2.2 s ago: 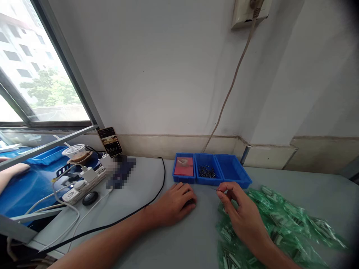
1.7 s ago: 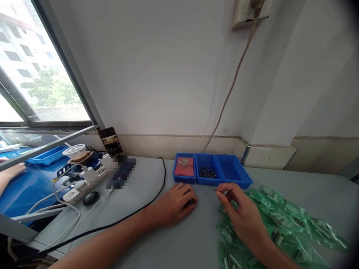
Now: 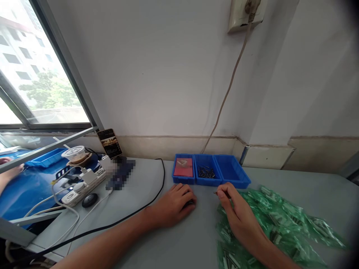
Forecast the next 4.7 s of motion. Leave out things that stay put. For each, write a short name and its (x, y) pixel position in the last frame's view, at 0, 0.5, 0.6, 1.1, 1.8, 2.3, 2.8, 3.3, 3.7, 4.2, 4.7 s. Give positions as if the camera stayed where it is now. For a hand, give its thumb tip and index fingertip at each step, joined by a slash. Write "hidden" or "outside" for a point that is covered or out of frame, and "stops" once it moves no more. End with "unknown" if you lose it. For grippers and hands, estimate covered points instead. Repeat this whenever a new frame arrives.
small dark metal pin: (215, 193) (215, 194) (214, 195) (212, 196) (211, 198) (212, 197) (212, 199) (211, 196) (213, 201) (214, 193) (211, 195)
right hand: (219, 190)/(218, 199) (217, 191)/(216, 197) (217, 192)/(217, 198) (215, 193)/(216, 202) (213, 195)/(216, 205) (214, 194)/(217, 204) (215, 196)/(220, 209) (215, 194)/(216, 201) (215, 195)/(220, 209) (215, 192)/(216, 196) (213, 193)/(211, 193)

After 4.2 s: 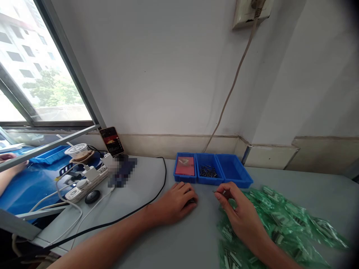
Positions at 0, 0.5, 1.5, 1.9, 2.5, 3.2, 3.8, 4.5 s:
small dark metal pin: (215, 192) (213, 194) (218, 187) (220, 185) (218, 186) (219, 186) (218, 184) (216, 186)
left hand: (195, 205)/(197, 203) (195, 204)/(197, 202) (195, 204)/(197, 202) (195, 204)/(196, 197) (195, 204)/(195, 195) (195, 203)/(195, 199) (195, 202)/(196, 199) (195, 202)/(200, 199)
right hand: (217, 191)/(218, 195) (215, 191)/(213, 191) (220, 187)/(218, 191) (221, 186)/(219, 187) stops

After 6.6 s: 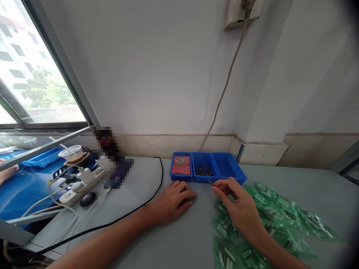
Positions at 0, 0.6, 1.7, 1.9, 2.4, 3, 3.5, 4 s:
small dark metal pin: (210, 183) (211, 185) (214, 180) (216, 178) (217, 175) (196, 203) (197, 202) (197, 197)
left hand: (191, 202)/(197, 197) (192, 202)/(197, 197) (192, 202)/(197, 199) (192, 203)/(196, 199) (192, 203)/(196, 200) (193, 203)/(194, 202) stops
right hand: (215, 186)/(214, 187) (214, 187)/(213, 189) (216, 181)/(216, 187) (219, 177)/(222, 191) (218, 173)/(218, 182) (199, 209)/(195, 210) (202, 203)/(200, 207) (202, 203)/(199, 205)

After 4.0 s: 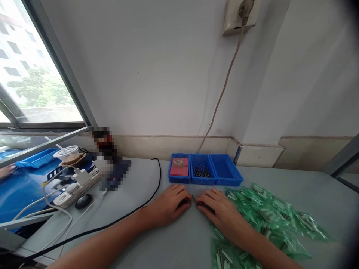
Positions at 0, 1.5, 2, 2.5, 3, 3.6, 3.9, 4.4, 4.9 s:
small dark metal pin: (195, 199) (191, 211) (194, 214) (196, 209) (199, 198) (201, 196) (201, 196) (207, 188) (209, 184)
right hand: (199, 205)/(197, 207) (197, 210)/(194, 215) (200, 208)/(199, 215) (202, 205)/(201, 212) (204, 197)/(201, 203) (205, 195)/(202, 201) (205, 195)/(203, 201) (209, 189)/(208, 193) (212, 184)/(209, 188)

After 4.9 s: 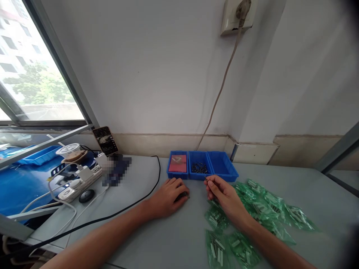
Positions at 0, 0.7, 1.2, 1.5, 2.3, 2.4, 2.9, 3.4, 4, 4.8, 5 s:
small dark metal pin: (206, 179) (205, 180) (204, 183) (203, 182) (200, 189) (199, 188) (204, 181) (203, 184) (207, 177) stops
right hand: (208, 179)/(206, 183) (208, 180)/(204, 184) (205, 184)/(207, 187) (206, 182)/(204, 186) (204, 189)/(203, 193) (204, 189)/(202, 192) (207, 182)/(204, 189) (204, 184)/(207, 188) (210, 177)/(210, 187) (208, 178)/(210, 188) (207, 179)/(208, 186)

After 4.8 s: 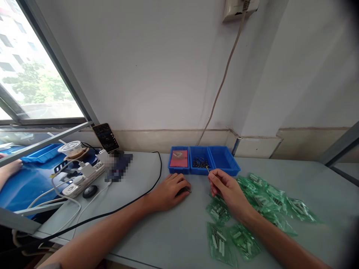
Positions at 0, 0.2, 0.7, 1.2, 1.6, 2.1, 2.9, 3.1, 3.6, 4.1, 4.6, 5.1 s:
small dark metal pin: (208, 170) (208, 170) (205, 174) (203, 178) (206, 175) (200, 186) (205, 177) (201, 179) (210, 169) (204, 177) (199, 185) (194, 191)
right hand: (209, 172)/(211, 182) (208, 173)/(210, 180) (206, 178)/(211, 183) (204, 181)/(210, 183) (208, 177)/(204, 177) (204, 185)/(203, 187) (207, 177)/(203, 182) (204, 180)/(203, 183) (210, 170)/(214, 182) (210, 169)/(206, 163) (195, 199)/(190, 202) (199, 193)/(200, 196)

